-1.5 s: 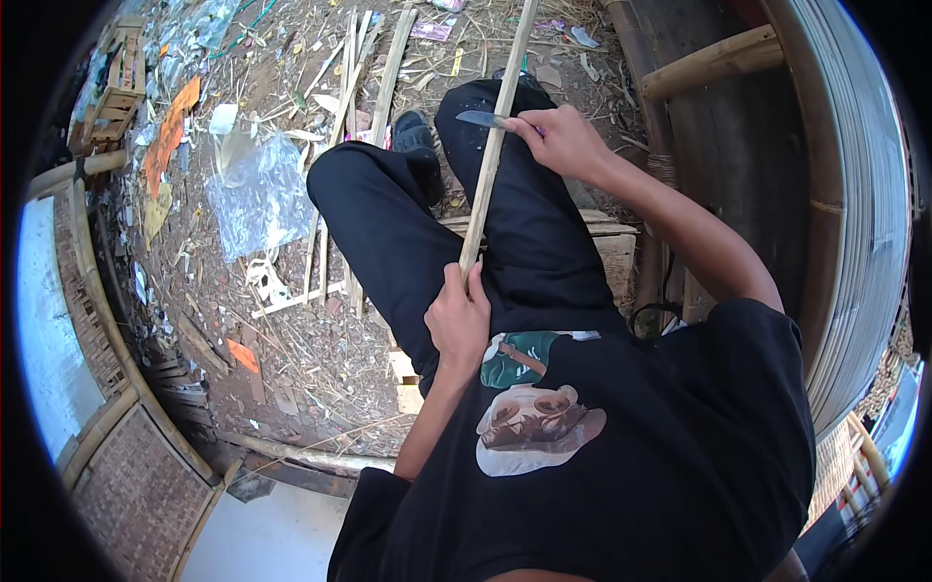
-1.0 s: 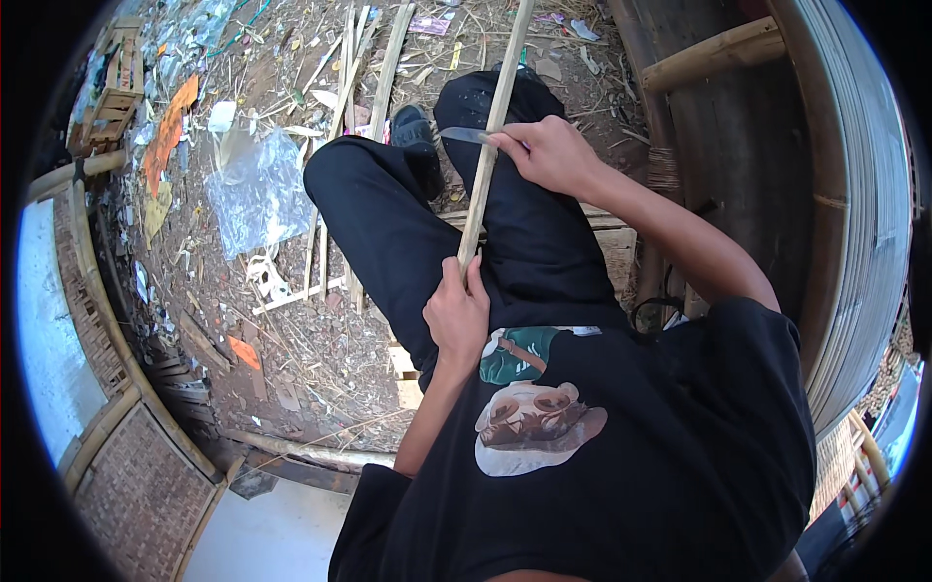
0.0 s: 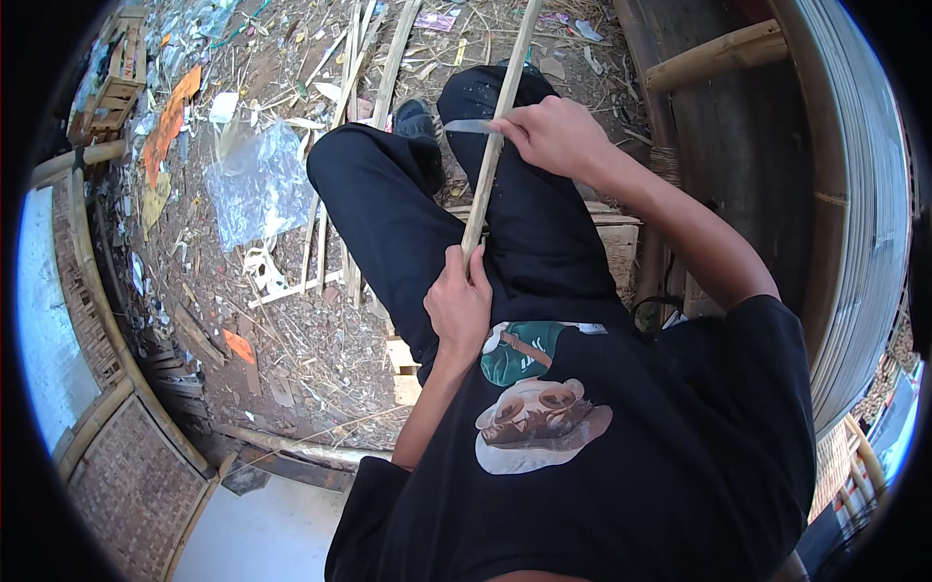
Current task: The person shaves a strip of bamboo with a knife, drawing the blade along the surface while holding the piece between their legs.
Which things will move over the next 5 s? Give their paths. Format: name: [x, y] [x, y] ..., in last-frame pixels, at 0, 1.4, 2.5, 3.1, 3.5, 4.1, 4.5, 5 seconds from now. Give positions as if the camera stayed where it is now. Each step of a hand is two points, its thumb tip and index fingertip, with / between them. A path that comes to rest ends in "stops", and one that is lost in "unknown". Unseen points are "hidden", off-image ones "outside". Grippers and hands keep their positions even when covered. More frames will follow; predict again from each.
long bamboo strip: [482, 194] [484, 199] [440, 174] [486, 124] [498, 138] [514, 130] stops
knife with pink handle: [489, 127] [490, 149] [483, 96] [535, 134] [560, 87] [560, 16] [554, 29] [551, 5]
left hand: [477, 242]/[465, 259] [479, 246]/[471, 258] [459, 203]/[448, 235] [469, 121]/[494, 142] [488, 154]/[495, 186] [503, 169]/[499, 195] [519, 177]/[501, 188] [515, 174]/[505, 191]
right hand: [495, 134]/[510, 140] [492, 178]/[515, 183] [447, 85]/[450, 90] [495, 143]/[505, 135] [566, 76]/[561, 98] [566, 8]/[576, 19] [560, 27]/[568, 38] [558, 1]/[562, 7]

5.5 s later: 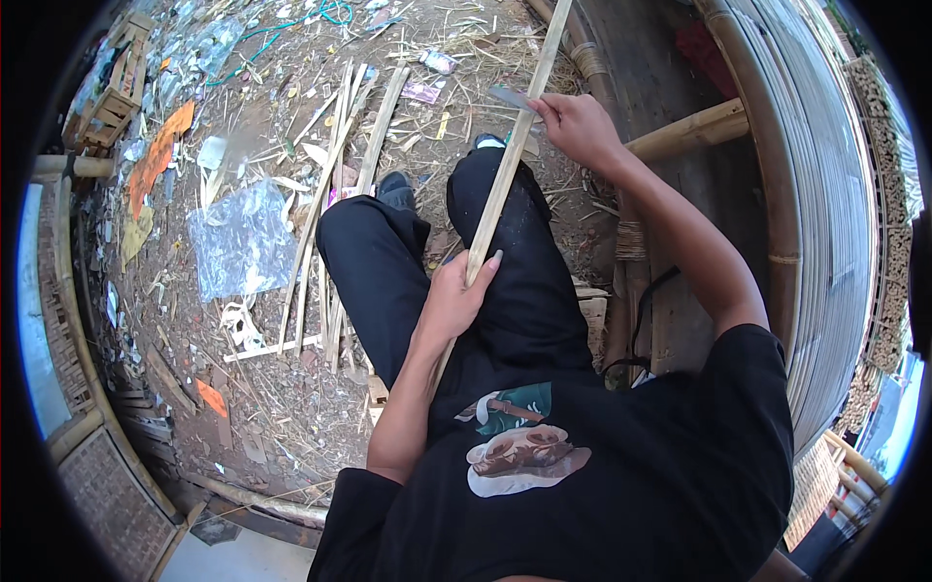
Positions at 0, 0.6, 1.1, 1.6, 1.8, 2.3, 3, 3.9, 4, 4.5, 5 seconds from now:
knife with pink handle: [527, 103] [537, 100] [537, 125] [533, 107] [526, 122] [512, 154] [533, 126] [510, 160] [531, 119] [524, 147] [517, 160]
right hand: [538, 95]/[538, 100] [548, 92]/[556, 101] [547, 110]/[550, 115] [537, 111]/[538, 113] [536, 119]/[535, 122] [524, 152]/[518, 151] [541, 127]/[539, 127] [521, 152]/[527, 162] [537, 116]/[535, 118] [534, 144]/[544, 158] [528, 151]/[533, 159]

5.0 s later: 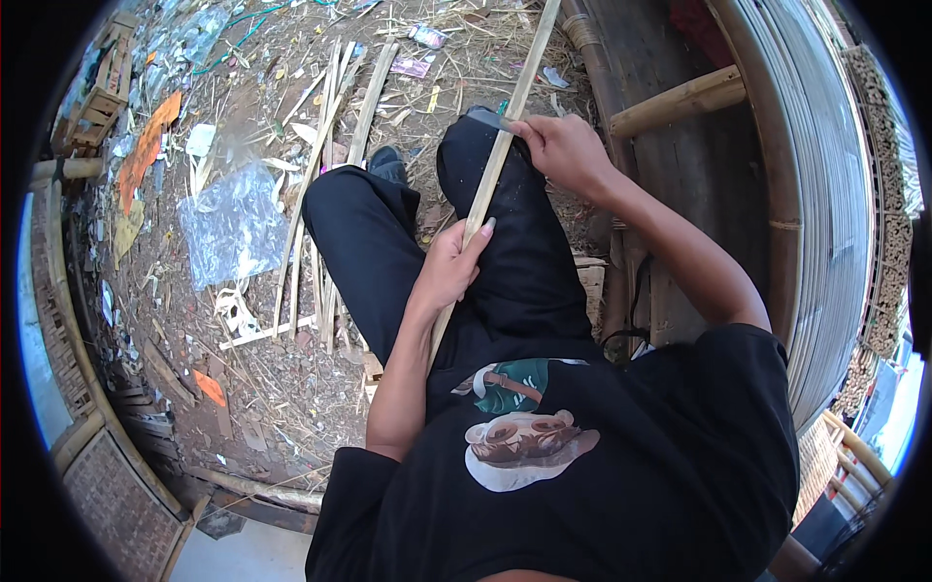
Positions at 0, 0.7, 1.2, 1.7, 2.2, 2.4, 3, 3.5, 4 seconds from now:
knife with pink handle: [508, 125] [508, 117] [508, 119] [508, 126] [506, 152] [502, 127] [500, 172] [509, 162] [486, 205]
left hand: [489, 223]/[486, 245] [490, 223]/[489, 243] [494, 228]/[492, 236] [496, 228]/[493, 239] [497, 225]/[495, 235] [492, 228]/[489, 238] [464, 240]/[479, 240] [482, 215]/[493, 228] [485, 213]/[483, 218]
right hand: [520, 116]/[525, 124] [520, 115]/[518, 119] [518, 114]/[520, 122] [516, 120]/[517, 122] [513, 148]/[517, 150] [512, 128]/[518, 140] [500, 180]/[511, 179] [513, 164]/[542, 173] [490, 207]/[524, 206]

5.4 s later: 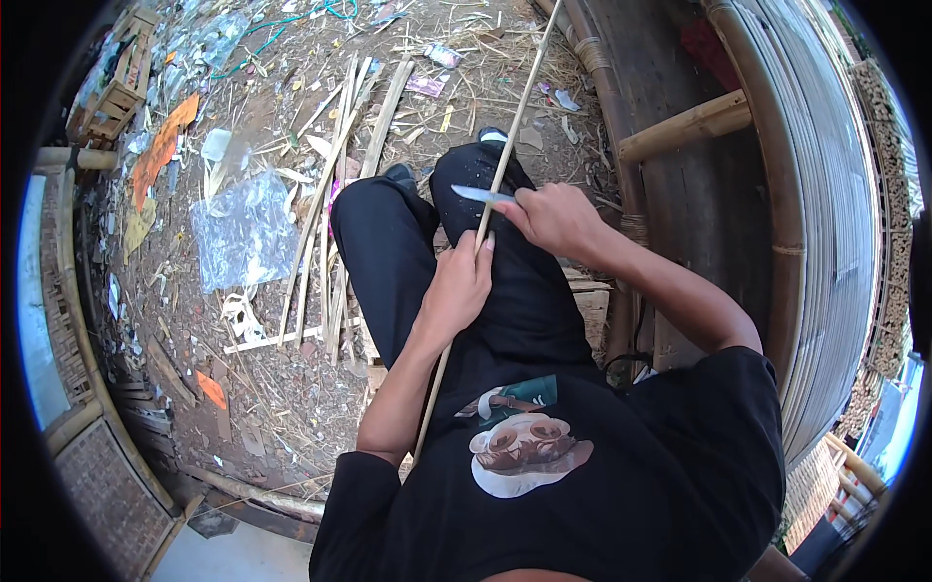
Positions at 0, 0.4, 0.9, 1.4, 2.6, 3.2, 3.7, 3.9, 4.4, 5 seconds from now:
knife with pink handle: [497, 198] [492, 197] [483, 223] [496, 172] [492, 188] [502, 157] [515, 135] [526, 111] [499, 185] [500, 187]
left hand: [491, 236]/[484, 241] [488, 239]/[480, 248] [489, 238]/[483, 242] [486, 241]/[477, 251] [477, 245]/[474, 259] stops
right hand: [499, 208]/[534, 215] [503, 198]/[514, 191] [495, 227]/[501, 221] [504, 184]/[513, 181] [502, 193]/[508, 196] [502, 175]/[513, 186] [514, 146]/[525, 160] [531, 112]/[536, 121] [510, 184]/[528, 181] [509, 191]/[523, 195]

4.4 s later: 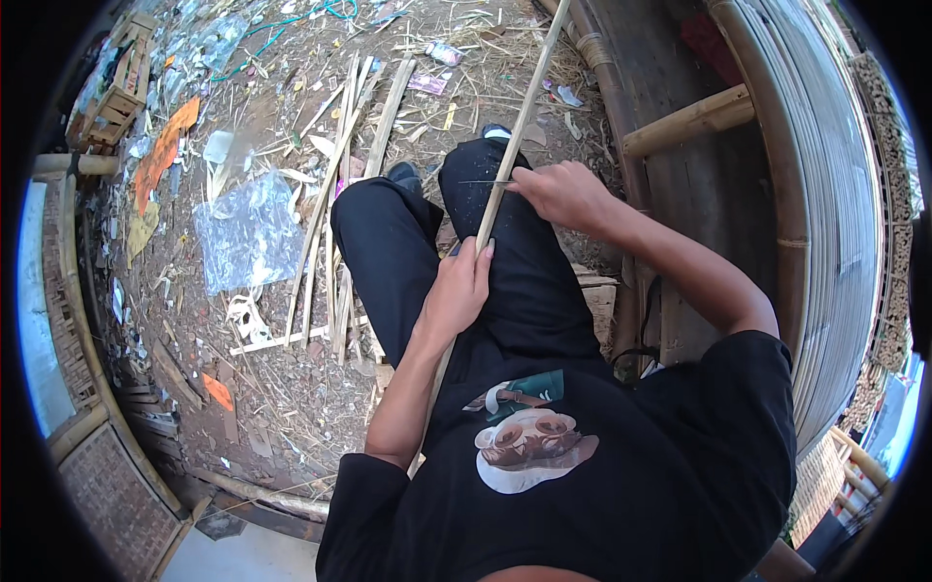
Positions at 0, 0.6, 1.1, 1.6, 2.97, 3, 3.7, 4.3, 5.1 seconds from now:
knife with pink handle: [502, 182] [504, 184] [527, 148] [514, 140] [529, 107] [541, 92] [505, 205] [515, 194] [511, 184]
right hand: [514, 181]/[531, 177] [512, 188]/[527, 191] [536, 145]/[552, 153] [520, 143]/[538, 155] [536, 115]/[545, 121] [549, 90]/[556, 98] [525, 201]/[536, 196] [536, 198]/[538, 191] [536, 182]/[538, 178]

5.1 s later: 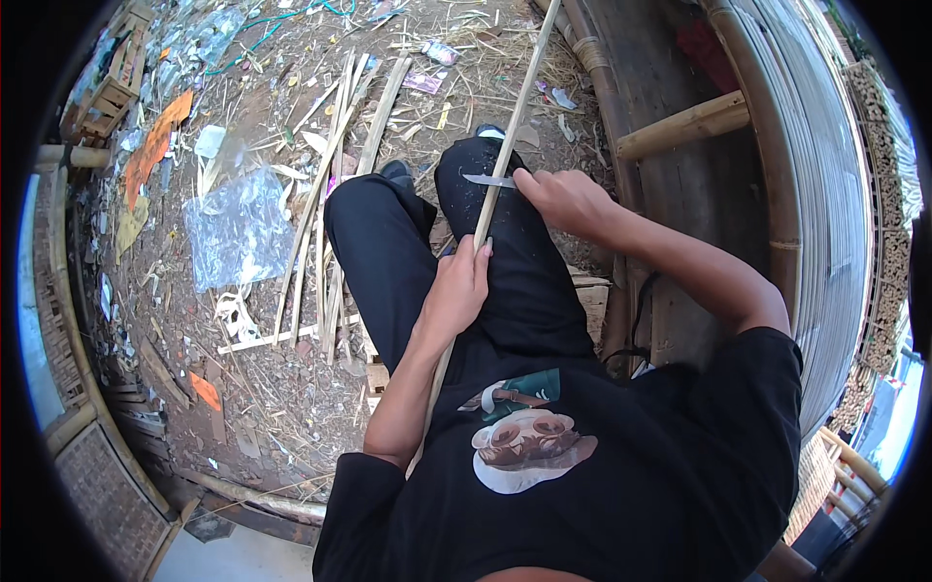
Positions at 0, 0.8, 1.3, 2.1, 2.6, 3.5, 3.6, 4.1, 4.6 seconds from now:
long bamboo strip: [488, 210] [485, 211] [483, 209] [484, 209] [482, 208] [472, 225] [459, 229] [449, 229] [440, 229]
knife with pink handle: [508, 183] [498, 187] [506, 170] [519, 131] [520, 117] [490, 187] [491, 204] [461, 206] [463, 177]
left hand: [487, 242]/[479, 252] [484, 246]/[473, 255] [484, 246]/[473, 255] [484, 245]/[474, 254] [482, 248]/[472, 257] [470, 272]/[477, 283] [460, 269]/[469, 279] [453, 264]/[460, 269] [468, 273]/[450, 264]
right hand: [534, 182]/[536, 178] [524, 193]/[524, 186] [531, 185]/[531, 177] [536, 155]/[538, 151] [540, 127]/[544, 124] [505, 192]/[517, 187] [495, 212]/[505, 205] [462, 208]/[483, 204] [464, 181]/[485, 184]

